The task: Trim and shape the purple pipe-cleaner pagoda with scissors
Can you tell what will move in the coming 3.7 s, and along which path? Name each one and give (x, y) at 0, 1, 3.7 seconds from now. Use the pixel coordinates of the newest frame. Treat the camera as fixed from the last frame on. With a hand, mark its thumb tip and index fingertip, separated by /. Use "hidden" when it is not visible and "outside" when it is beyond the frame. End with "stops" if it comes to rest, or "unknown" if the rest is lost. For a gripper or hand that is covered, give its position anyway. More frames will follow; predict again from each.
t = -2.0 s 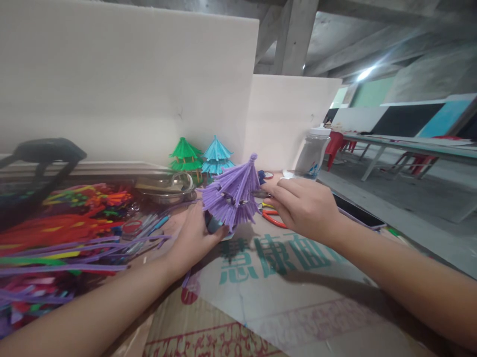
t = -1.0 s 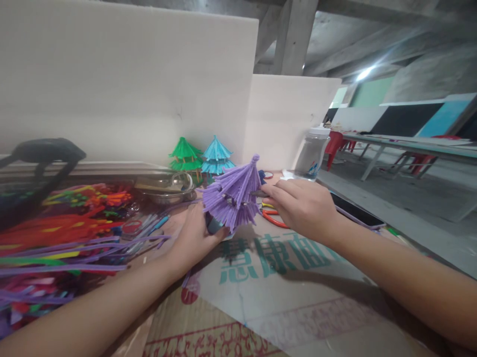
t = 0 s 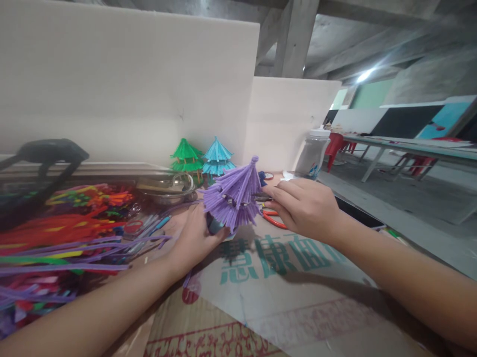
small metal scissors: (263, 197) (267, 195) (274, 193)
right hand: (265, 201)/(262, 195) (268, 198)/(263, 190) (272, 194)/(263, 181)

